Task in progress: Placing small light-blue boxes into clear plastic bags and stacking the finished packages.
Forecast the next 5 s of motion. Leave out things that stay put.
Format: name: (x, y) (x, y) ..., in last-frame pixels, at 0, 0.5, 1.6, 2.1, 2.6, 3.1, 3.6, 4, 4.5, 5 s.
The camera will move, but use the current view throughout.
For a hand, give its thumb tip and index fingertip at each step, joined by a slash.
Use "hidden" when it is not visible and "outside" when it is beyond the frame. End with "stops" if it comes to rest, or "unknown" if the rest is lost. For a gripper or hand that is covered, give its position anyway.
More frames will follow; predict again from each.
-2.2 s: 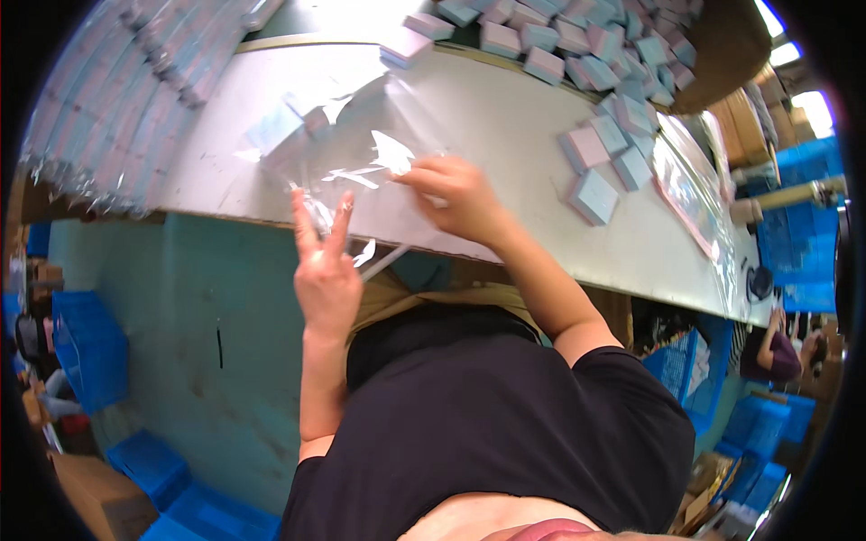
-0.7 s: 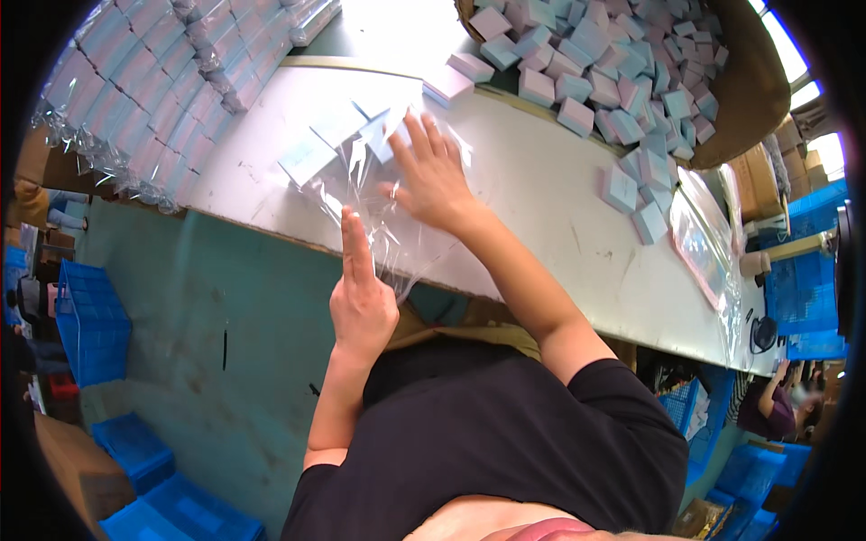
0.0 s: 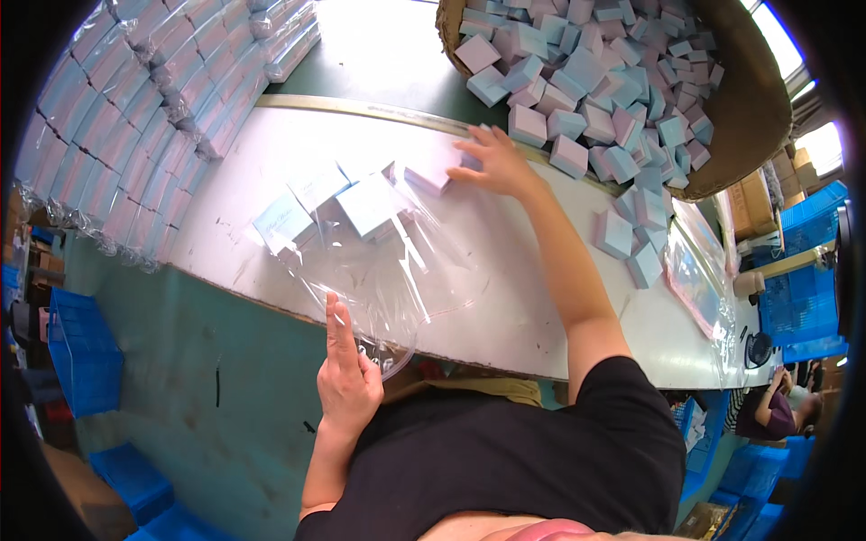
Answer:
clear plastic bag of boxes: (363, 243) (365, 244) (352, 255) (361, 255) (359, 255) (352, 260) (355, 248) (391, 237) (405, 242) (401, 229)
small pink-topped box: (428, 172) (443, 188) (443, 188) (443, 188) (443, 188) (467, 284) hidden hidden hidden hidden
small pink-topped box: (471, 157) (485, 155) (380, 252) hidden hidden hidden hidden hidden hidden hidden
small blue and pink box: (528, 126) (523, 109) (359, 250) (377, 202) stops
small blue and pink box: (489, 85) (489, 85) (489, 85) (489, 85) (440, 161) (502, 266) (317, 241) (338, 238) stops
small light-blue box: (614, 234) (614, 234) (614, 234) (614, 234) (614, 234) (614, 234) (614, 234) (614, 234) (604, 234) (572, 223)
small light-blue box: hidden hidden hidden hidden hidden hidden hidden hidden (624, 202) (585, 274)
left hand: (359, 359)/(334, 300) (361, 356)/(356, 301) (380, 363)/(351, 310) (355, 370)/(347, 311) (353, 370)/(348, 315) (358, 366)/(338, 313) (381, 359)/(376, 305) (367, 347)/(357, 292) (366, 352)/(387, 300) (365, 355)/(385, 302)
right hand: (458, 163)/(462, 139) (519, 125)/(533, 89) (365, 293)/(352, 243) (501, 165)/(502, 168) (451, 153)/(437, 125) (520, 292)/(469, 230) (330, 272)/(324, 217) (384, 283)/(368, 237) (607, 205)/(629, 177) (599, 146)/(631, 126)

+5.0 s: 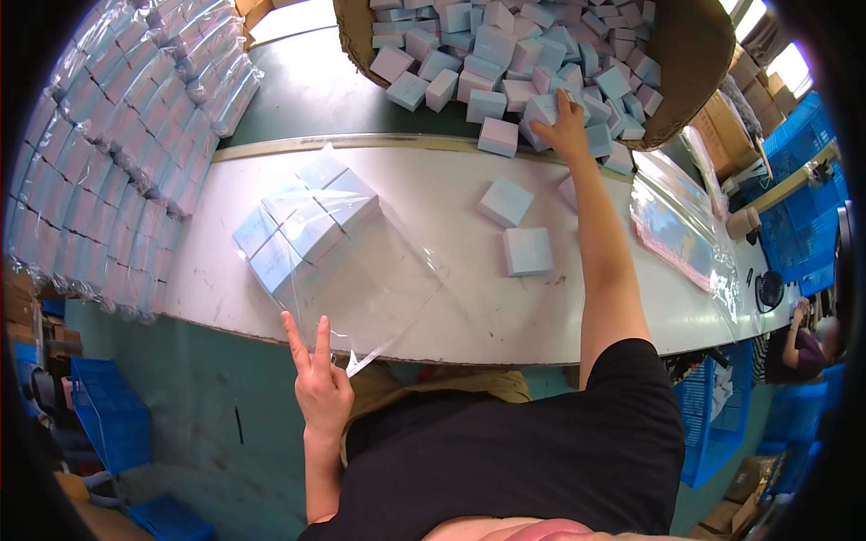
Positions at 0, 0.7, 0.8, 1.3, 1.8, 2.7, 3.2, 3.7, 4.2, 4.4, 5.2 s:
clear plastic bag of boxes: (332, 250) (331, 256) (330, 255) (312, 266) (328, 253) (317, 256) (311, 247) (313, 247) (308, 257) (307, 260) (297, 264)
small blue and pink box: (498, 137) (488, 133) (491, 135) (373, 235) (361, 221) stops
small blue and pink box: hidden (549, 126) (549, 126) (549, 126) (542, 128) (362, 272) (327, 259) stops
small blue and pink box: (486, 107) (486, 107) (486, 107) (486, 107) (486, 107) (486, 107) (486, 107) (481, 112) (439, 197) (452, 199) (305, 306)
left hand: (325, 368)/(326, 318) (320, 375)/(314, 324) (321, 372)/(311, 319) (337, 370)/(305, 317) (354, 361)/(343, 306) (359, 354)/(314, 305) (352, 358)/(314, 304) (351, 360)/(321, 303) (332, 374)/(308, 322) (328, 377)/(306, 331) (347, 369)/(314, 323)
right hand: (532, 119)/(563, 89) (498, 158)/(485, 108) (506, 158)/(489, 106) (373, 287)/(364, 235) (528, 129)/(547, 101) (372, 303)/(362, 253) (489, 119)/(502, 82) (478, 127)/(469, 80) (447, 246)/(440, 197) (465, 231)/(458, 185) (319, 320)/(304, 277)

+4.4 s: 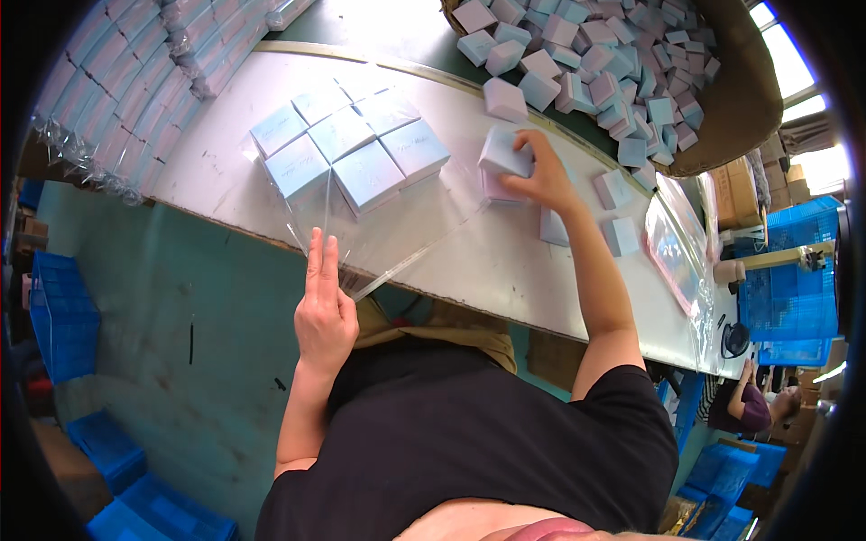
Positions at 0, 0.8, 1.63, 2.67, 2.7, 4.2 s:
clear plastic bag of boxes: (355, 162) (350, 156) (342, 157) (338, 167) (341, 167) (328, 162)
small blue and pink box: (506, 153) (332, 211) hidden hidden hidden hidden
left hand: (335, 296)/(334, 236) (359, 290)/(348, 229) (304, 268)/(304, 291) (292, 279)/(303, 301) (292, 281)/(304, 302) (243, 246)/(242, 218)
right hand: (508, 186)/(513, 142) (341, 232)/(343, 180) (418, 204)/(399, 185) (546, 369)/(547, 362) (557, 373)/(559, 365) (434, 165)/(422, 162)

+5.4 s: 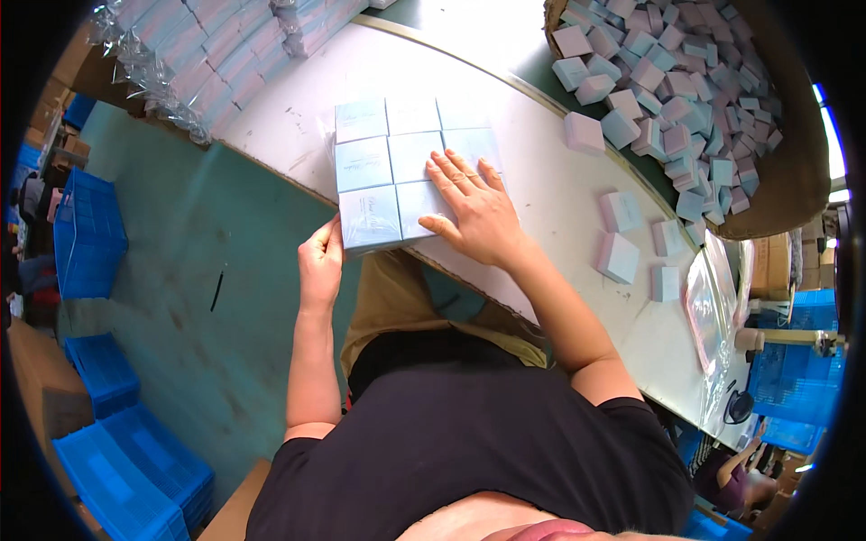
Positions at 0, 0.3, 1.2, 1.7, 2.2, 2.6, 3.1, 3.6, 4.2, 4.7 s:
small light-blue box: (664, 283) (664, 283) (664, 283) (664, 283) (662, 276) (627, 251) stops
small light-blue box: (667, 238) (667, 238) (667, 238) (667, 238) (667, 238) (667, 238) (667, 238) (647, 213) hidden hidden
bunch of small blue and pink boxes: (652, 115) (652, 115) (652, 115) (652, 115) (652, 115) (652, 115) (627, 126) (625, 145) (595, 163) (595, 163)
right hand: (433, 210)/(442, 157) (474, 191)/(481, 151) (513, 175)/(508, 166) (514, 192)/(517, 167) (642, 274)/(674, 263) (728, 225)/(730, 222) (718, 180)/(710, 176) (703, 147)/(685, 147) (697, 229)/(698, 220) (691, 283)/(693, 285)

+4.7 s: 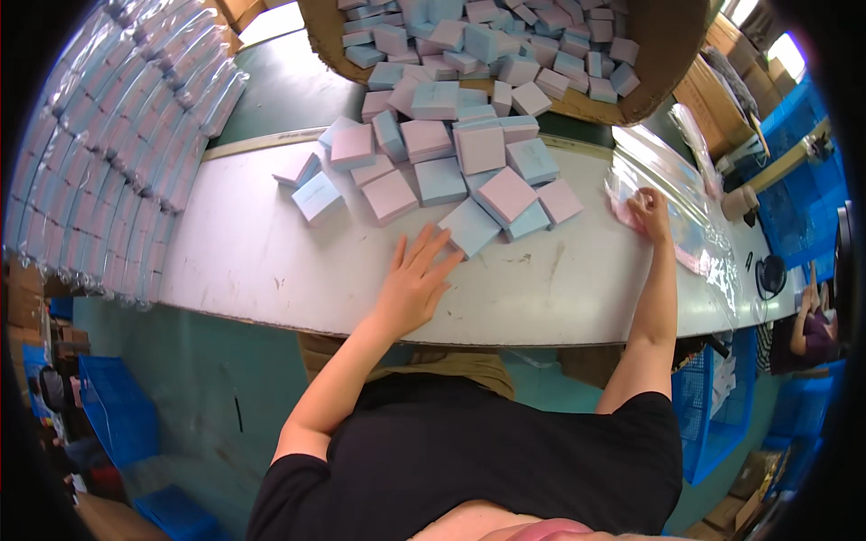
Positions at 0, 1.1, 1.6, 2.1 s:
empty clear plastic bag: (663, 210) (249, 280) (241, 266) (236, 276)
left hand: (444, 283)/(466, 254) (209, 292)/(174, 292) (283, 273)/(276, 275) (252, 270)/(250, 270)
right hand: (636, 193)/(642, 194) (304, 319)/(293, 282) (312, 300)/(297, 274) (313, 301)/(302, 274)

